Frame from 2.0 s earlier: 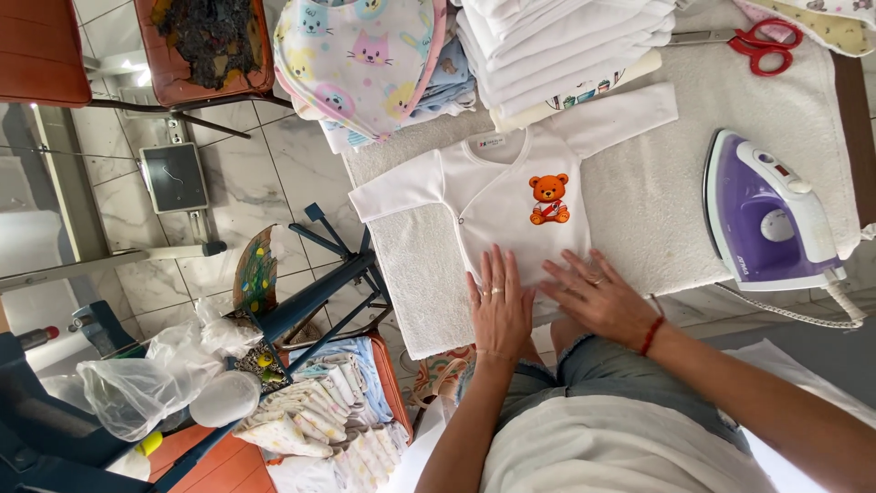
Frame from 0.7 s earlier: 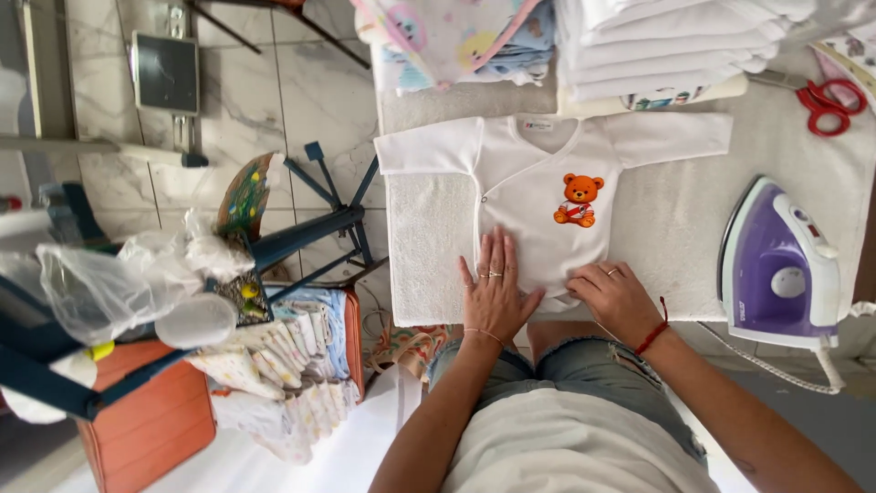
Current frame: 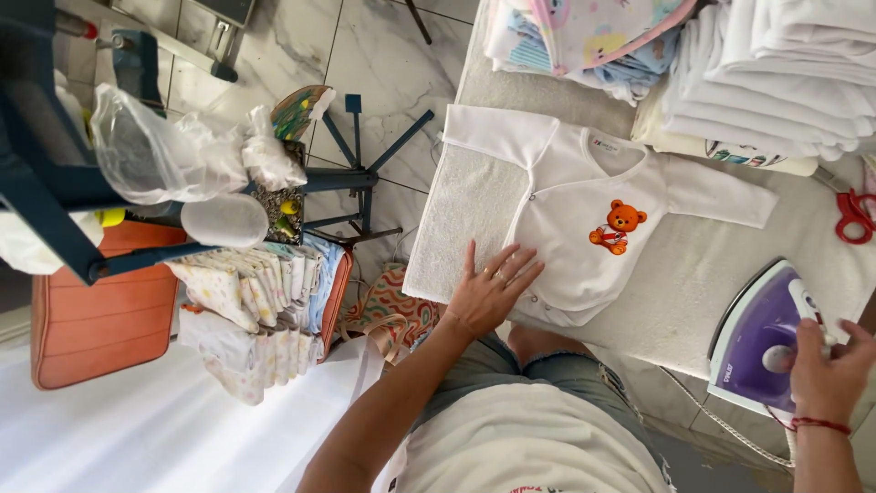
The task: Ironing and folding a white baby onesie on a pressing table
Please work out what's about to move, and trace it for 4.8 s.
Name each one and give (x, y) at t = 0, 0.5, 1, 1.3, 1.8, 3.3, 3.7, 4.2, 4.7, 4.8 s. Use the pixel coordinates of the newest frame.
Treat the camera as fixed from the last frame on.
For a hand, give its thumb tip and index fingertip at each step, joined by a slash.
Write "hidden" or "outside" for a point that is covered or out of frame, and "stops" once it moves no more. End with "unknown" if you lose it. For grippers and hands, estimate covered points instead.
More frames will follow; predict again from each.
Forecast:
white baby onesie with teddy bear print: (589, 223) (589, 223) (589, 223) (589, 223) (604, 226) (576, 235) (568, 229) stops
purple and white steam iron: (771, 342) (580, 260) (605, 300) (721, 337) (794, 334) stops
left hand: (512, 288)/(539, 268) (490, 263)/(503, 264) (463, 242)/(474, 239) (497, 197)/(497, 186) (536, 164)/(526, 168) (562, 310)/(580, 298) (524, 287)/(524, 271) (582, 346)/(604, 293) (530, 261)/(545, 263) (543, 282)/(541, 269)
right hand: (799, 320)/(828, 331) (571, 260)/(588, 227) (586, 319)/(577, 283) (719, 337)/(725, 310) (749, 213)/(757, 187) (585, 313)/(596, 276) (576, 296)/(590, 276) (681, 295)/(662, 313) (581, 322)/(582, 312) (588, 319)/(587, 307)

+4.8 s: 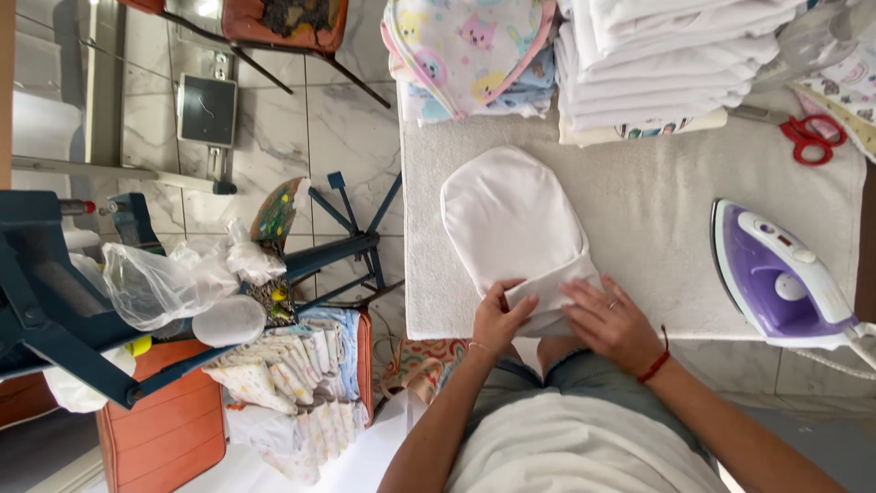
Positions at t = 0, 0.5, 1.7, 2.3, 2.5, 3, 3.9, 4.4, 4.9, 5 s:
left hand: (524, 294)/(521, 282) (536, 324)/(515, 322) (467, 258)/(448, 252) (475, 227)/(451, 220) (475, 227)/(452, 222) (475, 228)/(452, 222) (556, 297)/(543, 285) stops
right hand: (563, 319)/(557, 308) (563, 312)/(552, 297) (583, 226)/(594, 207) (560, 280)/(559, 274) (562, 305)/(565, 298) (561, 313)/(568, 299) (569, 291)/(569, 289) stops

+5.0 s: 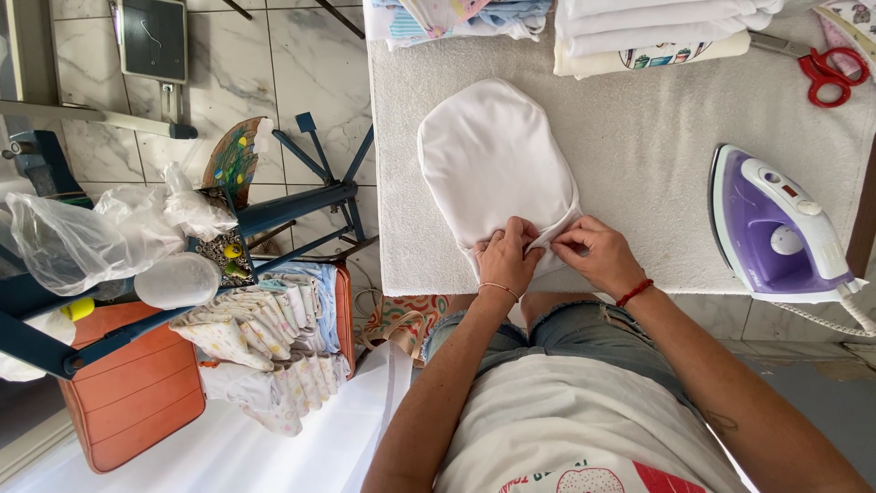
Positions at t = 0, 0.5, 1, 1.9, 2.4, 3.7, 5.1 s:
white baby onesie with teddy bear print: (498, 174) (498, 174) (500, 171) (517, 219) (512, 204) (510, 218) (519, 220)
left hand: (539, 253)/(529, 237) (539, 253)/(529, 236) (523, 259)/(511, 250) (443, 184)/(447, 195) (521, 261)/(539, 253) (456, 228)/(466, 191) (451, 245)/(480, 205)
right hand: (554, 246)/(555, 243) (557, 240)/(559, 238) (555, 245)/(559, 244) (527, 147)/(535, 147) (564, 253)/(558, 246) (531, 215)/(522, 192) (563, 184)/(514, 193)

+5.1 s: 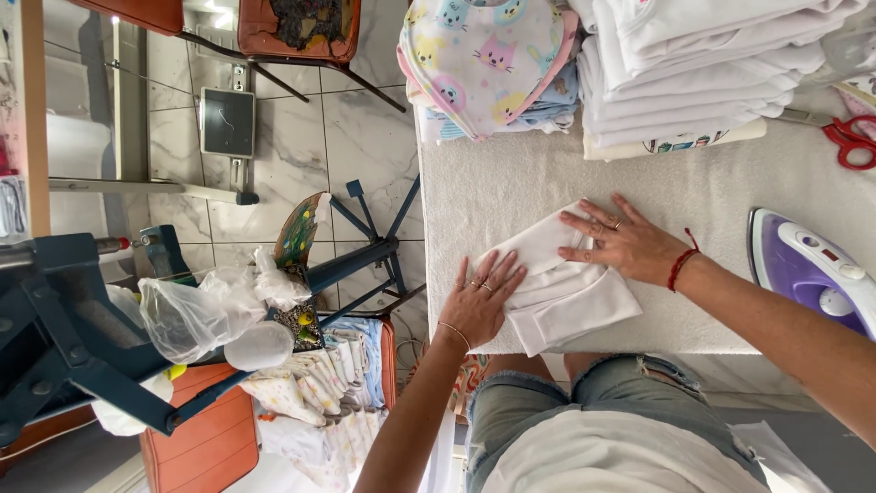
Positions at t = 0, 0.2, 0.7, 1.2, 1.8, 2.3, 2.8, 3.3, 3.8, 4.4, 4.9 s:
white baby onesie with teddy bear print: (564, 281) (560, 284) (553, 281) (548, 273) (540, 255) (540, 248) (531, 255) (520, 262) (521, 265) (541, 258) (550, 252)
left hand: (500, 306)/(528, 269) (498, 317)/(531, 279) (504, 328)/(536, 279) (522, 348)/(542, 282) (503, 264)/(506, 271) (484, 252)/(473, 261) (529, 305)/(513, 301) (514, 301)/(511, 305) (498, 304)/(497, 310) (540, 287)/(496, 260) (496, 289)/(475, 288)
right hand: (604, 246)/(558, 256) (607, 256)/(563, 261) (615, 308)/(577, 308) (594, 276)/(576, 265) (573, 250)/(563, 241) (561, 212)/(587, 207) (565, 251)/(555, 240) (551, 256)/(537, 223) (555, 255)/(542, 222) (569, 226)/(560, 192) (584, 235)/(597, 225)

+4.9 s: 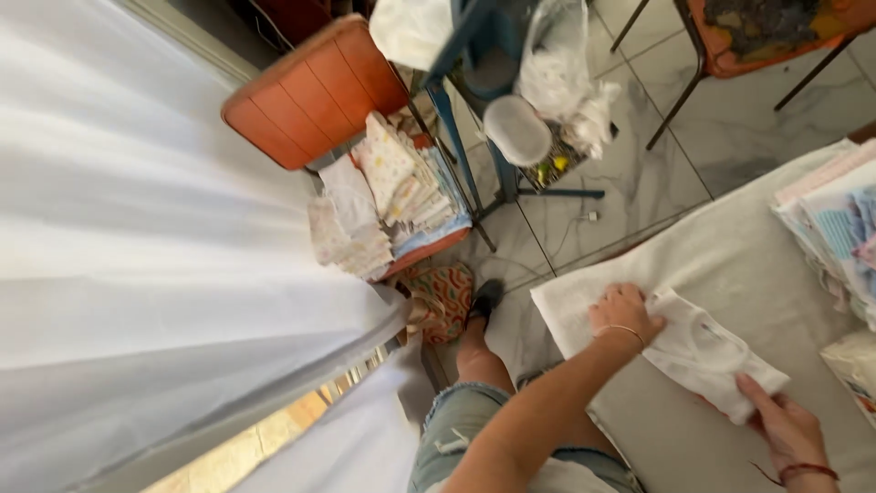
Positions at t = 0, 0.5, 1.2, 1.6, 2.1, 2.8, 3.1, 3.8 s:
white baby onesie with teddy bear print: (705, 353) (547, 312) (319, 153) (345, 184) hidden hidden hidden hidden
left hand: (663, 320)/(637, 299) (473, 264)/(515, 268) (306, 171)/(307, 169) (363, 229)/(372, 238) (515, 336)/(515, 335) (595, 320)/(603, 324) (637, 353)/(609, 323) (651, 350)/(651, 329)
right hand: (740, 377)/(746, 384) (597, 348)/(589, 324) (381, 208)/(409, 189) (504, 261)/(506, 260) (584, 345)/(579, 334) outside outside outside

